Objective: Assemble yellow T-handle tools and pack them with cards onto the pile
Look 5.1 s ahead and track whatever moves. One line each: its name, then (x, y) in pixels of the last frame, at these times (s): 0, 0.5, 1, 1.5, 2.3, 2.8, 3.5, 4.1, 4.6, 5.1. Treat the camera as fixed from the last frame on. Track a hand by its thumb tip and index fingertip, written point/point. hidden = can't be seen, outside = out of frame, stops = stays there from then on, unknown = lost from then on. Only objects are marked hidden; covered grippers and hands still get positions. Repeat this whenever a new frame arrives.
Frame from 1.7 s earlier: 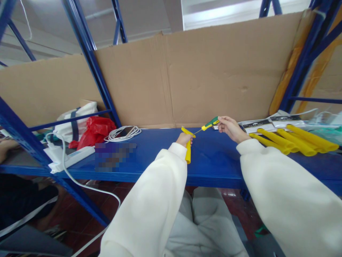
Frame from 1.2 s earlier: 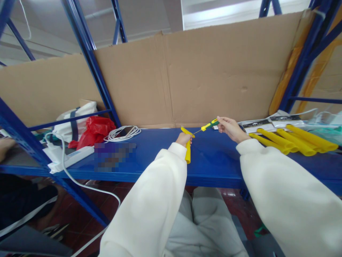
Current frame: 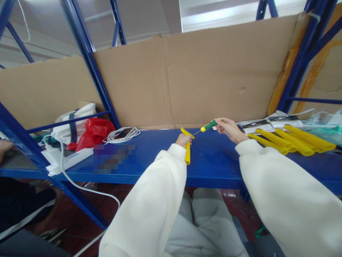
yellow T-handle tool: (188, 146) (188, 146) (188, 145) (188, 144) (192, 143) (192, 144) (198, 140) stops
green and yellow screwdriver: (206, 127) (206, 127) (216, 124) (203, 133) (204, 142) stops
left hand: (193, 137)/(194, 137) (193, 138)/(194, 137) (190, 137)/(193, 136) (189, 136)/(185, 130) (196, 141)/(200, 130) (198, 141)/(202, 132) (198, 143)/(206, 137) stops
right hand: (213, 118)/(215, 122) (212, 119)/(216, 123) (219, 113)/(224, 117) (207, 127)/(213, 130) (232, 134)/(226, 129) (228, 135)/(224, 134) (212, 132)/(212, 133) (209, 136)/(208, 137) (209, 136)/(208, 137) (204, 135)/(206, 132)

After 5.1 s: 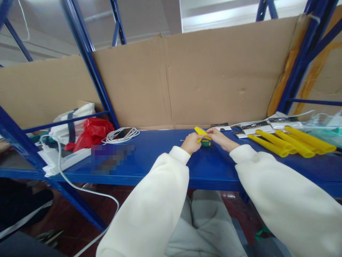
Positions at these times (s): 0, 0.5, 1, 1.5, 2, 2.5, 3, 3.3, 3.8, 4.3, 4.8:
left hand: (198, 142)/(205, 136) (197, 140)/(204, 133) (196, 138)/(204, 129) (201, 140)/(201, 127) (204, 139)/(202, 128) (205, 139)/(202, 128) (205, 139)/(202, 128) (204, 139)/(201, 128) (202, 138)/(201, 131) stops
right hand: (204, 136)/(206, 133) (206, 134)/(206, 134) (207, 131)/(205, 130) (229, 135)/(227, 132) (231, 135)/(228, 134) unknown

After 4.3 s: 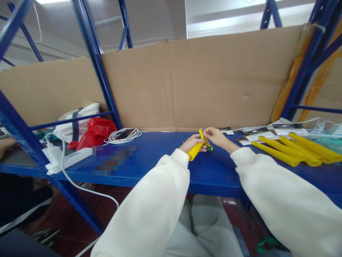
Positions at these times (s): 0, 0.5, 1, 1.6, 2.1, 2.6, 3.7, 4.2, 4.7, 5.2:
green and yellow screwdriver: (208, 148) (208, 148) (208, 148) (208, 148) (208, 148) (208, 148) (207, 147) (205, 137) (213, 129) (214, 129)
left hand: (204, 141)/(203, 135) (204, 141)/(202, 135) (204, 142)/(202, 135) (205, 141)/(203, 134) (204, 142)/(203, 135) (205, 143)/(203, 136) (199, 141)/(197, 135) (197, 140)/(193, 134) (197, 141)/(196, 136) (198, 142)/(198, 137)
right hand: (203, 134)/(204, 134) (202, 135)/(203, 135) (203, 136)/(204, 135) (201, 134)/(205, 134) (202, 134)/(204, 135) (202, 135)/(204, 135) (205, 150)/(206, 146) (208, 130)/(211, 133) (221, 119)/(222, 127) (221, 119)/(223, 126)

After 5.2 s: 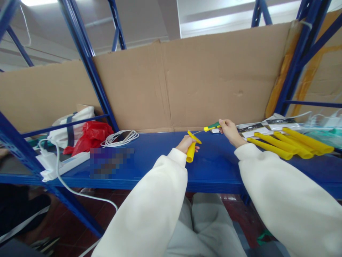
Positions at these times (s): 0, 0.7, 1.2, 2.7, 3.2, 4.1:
right hand: (216, 118)/(219, 124) (217, 120)/(218, 124) (218, 122)/(219, 124) (218, 120)/(220, 123) (217, 122)/(220, 124) (213, 125)/(218, 123)

